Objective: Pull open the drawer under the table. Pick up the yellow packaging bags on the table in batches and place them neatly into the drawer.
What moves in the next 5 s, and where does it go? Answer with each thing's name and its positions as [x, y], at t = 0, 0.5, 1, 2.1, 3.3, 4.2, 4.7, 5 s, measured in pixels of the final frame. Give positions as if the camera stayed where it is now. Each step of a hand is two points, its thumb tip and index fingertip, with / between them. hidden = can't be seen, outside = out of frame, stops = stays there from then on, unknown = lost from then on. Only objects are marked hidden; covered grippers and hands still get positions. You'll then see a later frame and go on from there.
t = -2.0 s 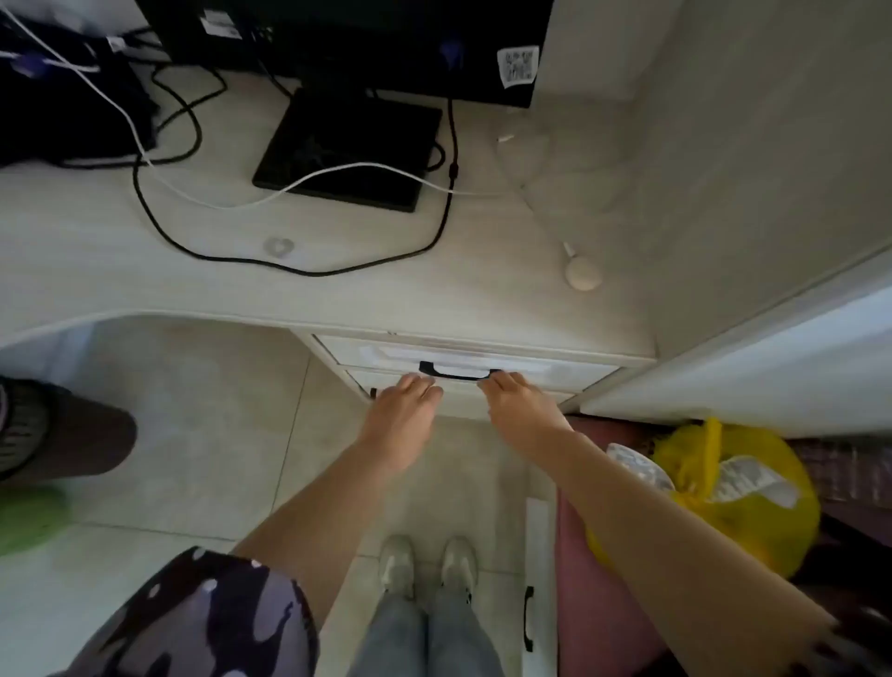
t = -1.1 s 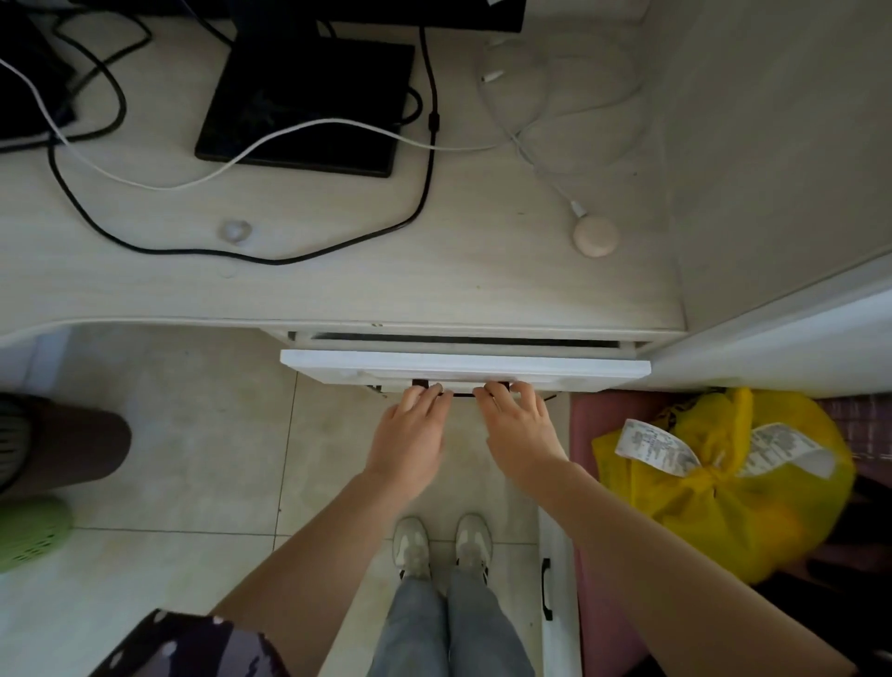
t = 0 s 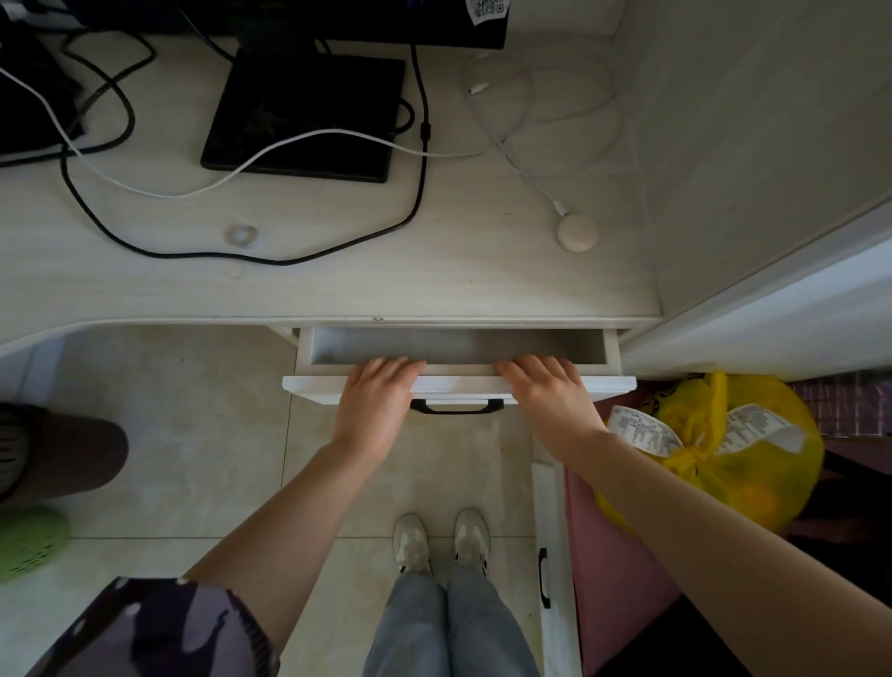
white drawer with black handle: [459, 360] [461, 405] [461, 446] [444, 457] hidden hidden hidden hidden
left hand: [401, 408]/[416, 371] [399, 497]/[415, 456] [395, 576]/[414, 529] [231, 571]/[235, 535] outside outside outside outside
right hand: [532, 422]/[505, 371] [544, 484]/[502, 435] [560, 557]/[510, 506] [345, 507]/[333, 469] outside outside outside outside

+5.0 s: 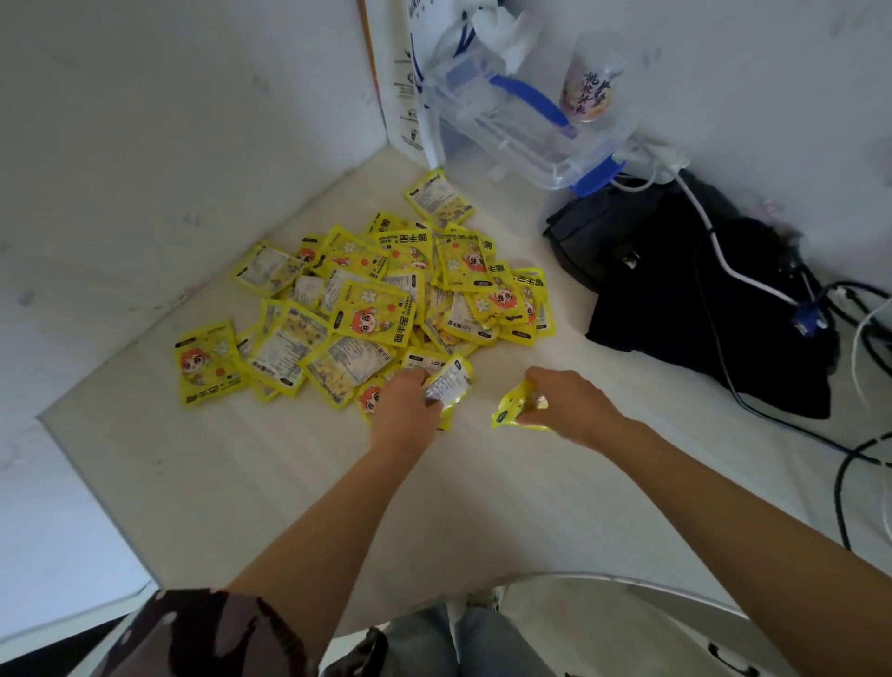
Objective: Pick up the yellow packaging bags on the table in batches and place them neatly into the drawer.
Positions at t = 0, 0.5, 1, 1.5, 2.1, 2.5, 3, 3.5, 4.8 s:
bunch of yellow packets: [446, 384] [357, 358] [365, 361] [350, 368] [284, 351] [298, 349] [300, 350] [308, 412] outside
bunch of yellow packets: [517, 406] [447, 385] [422, 386] [429, 399] [368, 397] [368, 404] [364, 417] [401, 440] outside
left hand: [433, 397]/[428, 381] [345, 371]/[328, 363] [357, 374]/[340, 357] [344, 384]/[333, 378] [273, 364]/[261, 357] [301, 354]/[284, 351] [301, 363]/[281, 351] [312, 416]/[293, 408] outside
right hand: [515, 419]/[531, 399] [442, 362]/[451, 377] [429, 368]/[465, 374] [430, 380]/[460, 381] [362, 393]/[386, 381] [372, 395]/[408, 367] [367, 407]/[402, 383] [401, 427]/[424, 390] outside

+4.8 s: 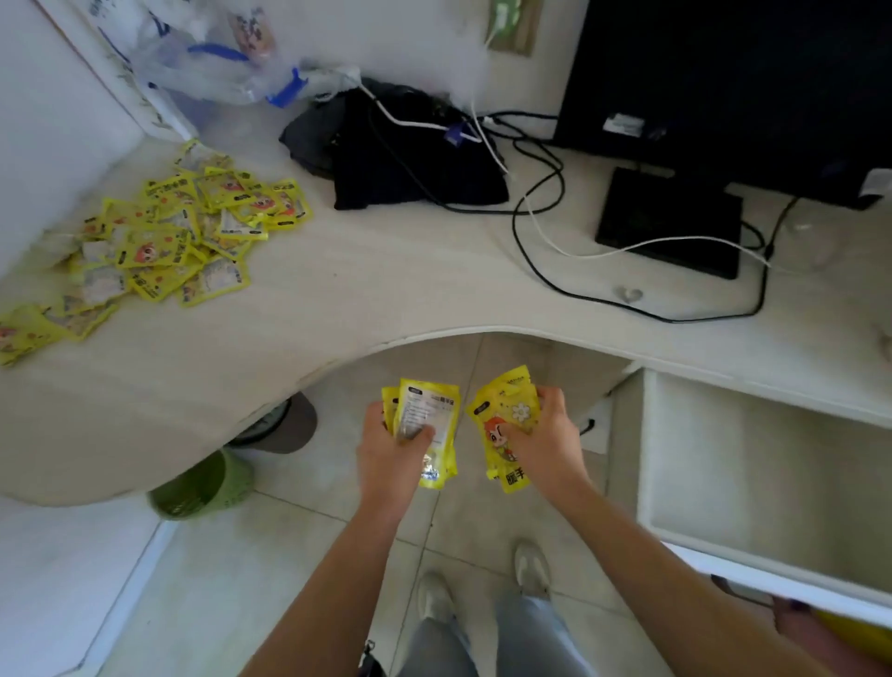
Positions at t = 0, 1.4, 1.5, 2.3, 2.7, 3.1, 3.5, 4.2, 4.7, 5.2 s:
bunch of yellow packets: [424, 430] [678, 486] [672, 490] [688, 491] [695, 483] [695, 483] hidden hidden hidden hidden
bunch of yellow packets: [506, 426] [738, 490] [732, 493] [734, 498] [734, 498] [734, 498] hidden hidden hidden hidden
bunch of yellow packets: hidden hidden hidden hidden hidden hidden hidden [126, 225] [124, 211] [146, 227]
left hand: [428, 430]/[407, 415] [680, 485]/[659, 468] [675, 488]/[656, 472] [679, 486]/[658, 453] [655, 460]/[642, 442] [498, 495]/[490, 476] [319, 483]/[314, 465] [181, 321]/[180, 313] [139, 248]/[146, 228] [168, 256]/[161, 222]
right hand: [503, 421]/[530, 395] [720, 482]/[735, 478] [713, 486]/[726, 478] [755, 491]/[751, 466] [714, 451]/[696, 426] [560, 461]/[546, 439] [400, 434]/[392, 413] [254, 263]/[253, 255] [209, 190]/[223, 186] [209, 189]/[243, 177]

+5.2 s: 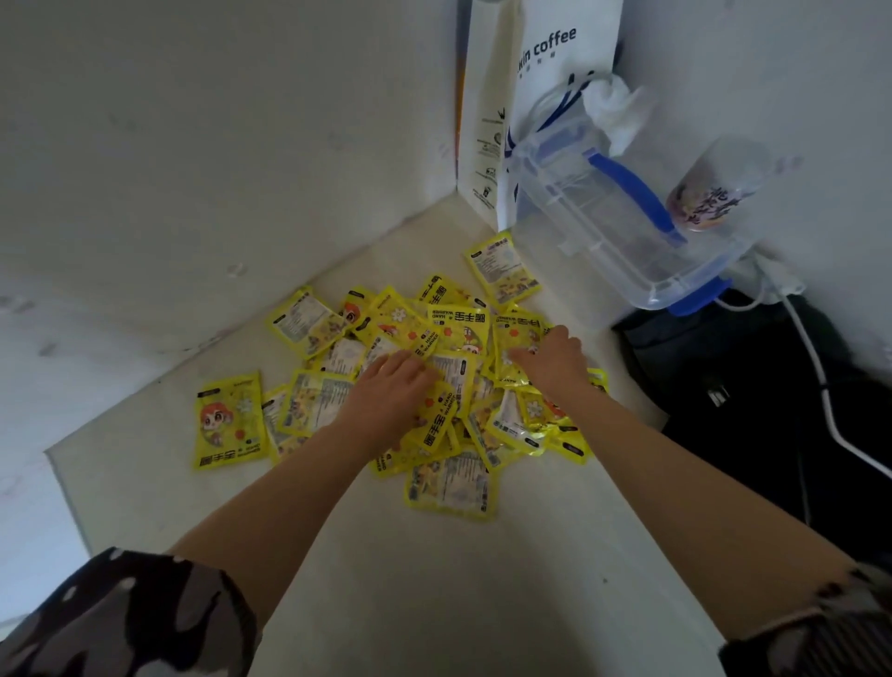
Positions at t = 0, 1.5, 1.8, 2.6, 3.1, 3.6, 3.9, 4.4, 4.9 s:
bunch of yellow packets: [425, 405] [324, 415] [321, 420] [298, 419] [399, 395] [400, 393] [396, 395] [384, 405] [358, 441]
bunch of yellow packets: [520, 346] [544, 389] [546, 391] [570, 411] [567, 418] [533, 410] [533, 413] [522, 411] [508, 408]
left hand: [421, 421]/[435, 369] [330, 406]/[333, 373] [333, 414]/[335, 386] [303, 428]/[311, 382] [395, 386]/[405, 358] [396, 389]/[403, 343] [391, 395]/[393, 345] [386, 417]/[374, 372] [373, 432]/[348, 399]
right hand: [508, 350]/[550, 341] [539, 391]/[564, 381] [537, 393]/[565, 382] [559, 410]/[586, 389] [553, 410]/[557, 406] [522, 412]/[544, 397] [522, 411]/[541, 393] [508, 408]/[534, 388] [496, 405]/[535, 392]

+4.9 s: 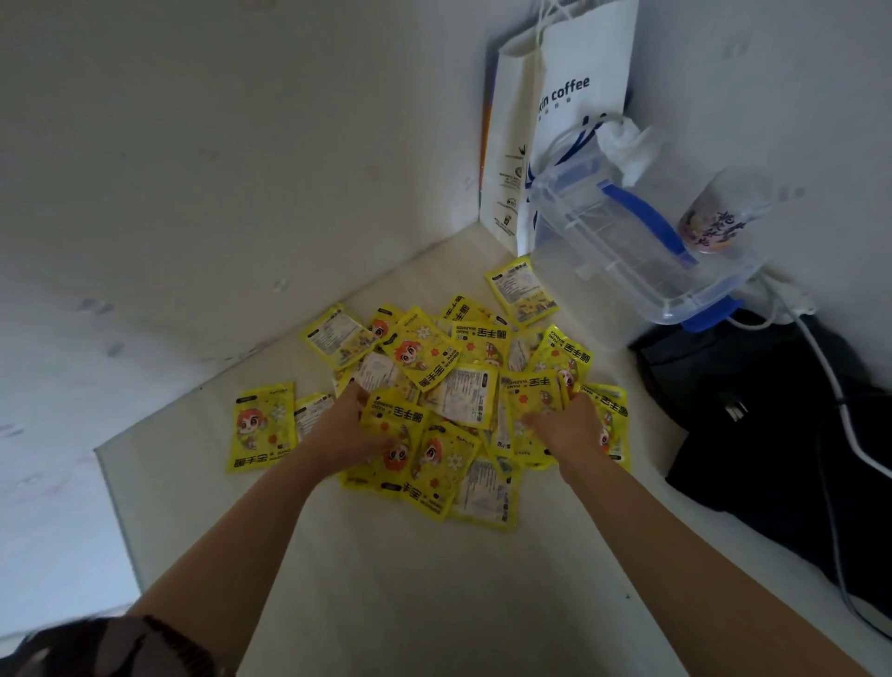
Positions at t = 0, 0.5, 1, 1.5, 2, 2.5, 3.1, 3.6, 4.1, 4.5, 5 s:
bunch of yellow packets: [386, 442] [372, 455] [414, 530] outside outside outside outside outside outside outside outside
bunch of yellow packets: [528, 416] [531, 446] [557, 557] outside outside hidden hidden outside outside outside outside
left hand: [399, 438]/[376, 407] [384, 465]/[372, 447] [430, 569]/[412, 551] outside outside outside outside outside outside outside outside
right hand: [517, 416]/[554, 405] [513, 443]/[528, 427] [537, 550]/[555, 521] outside outside unknown

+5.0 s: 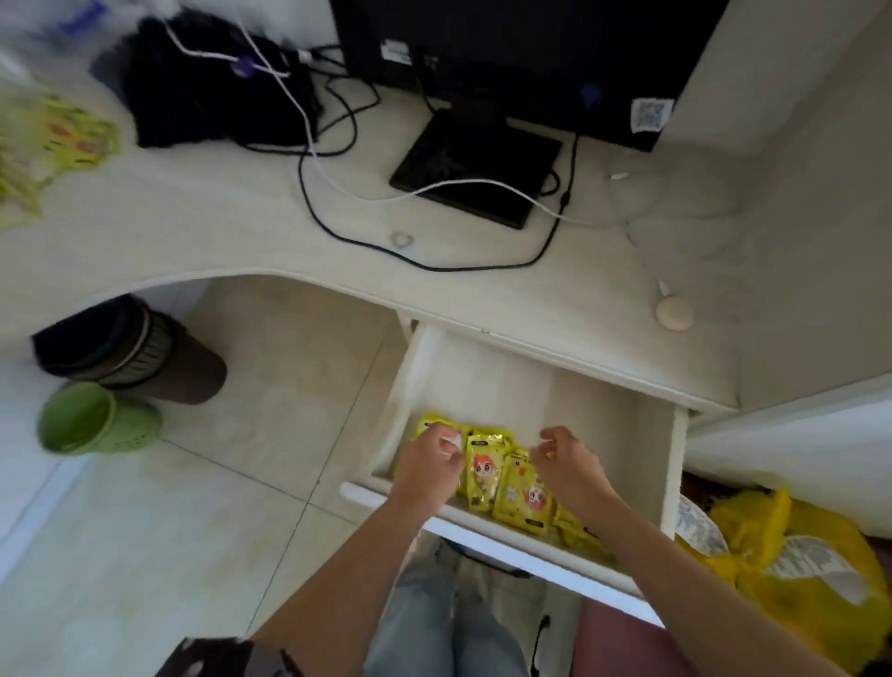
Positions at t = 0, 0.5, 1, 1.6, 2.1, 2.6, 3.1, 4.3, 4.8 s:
left hand: [458, 454]/[458, 438] [208, 459]/[211, 438] outside outside outside outside outside outside outside
right hand: [535, 446]/[539, 430] [304, 414]/[308, 400] [15, 445]/[34, 416] outside outside outside outside outside outside

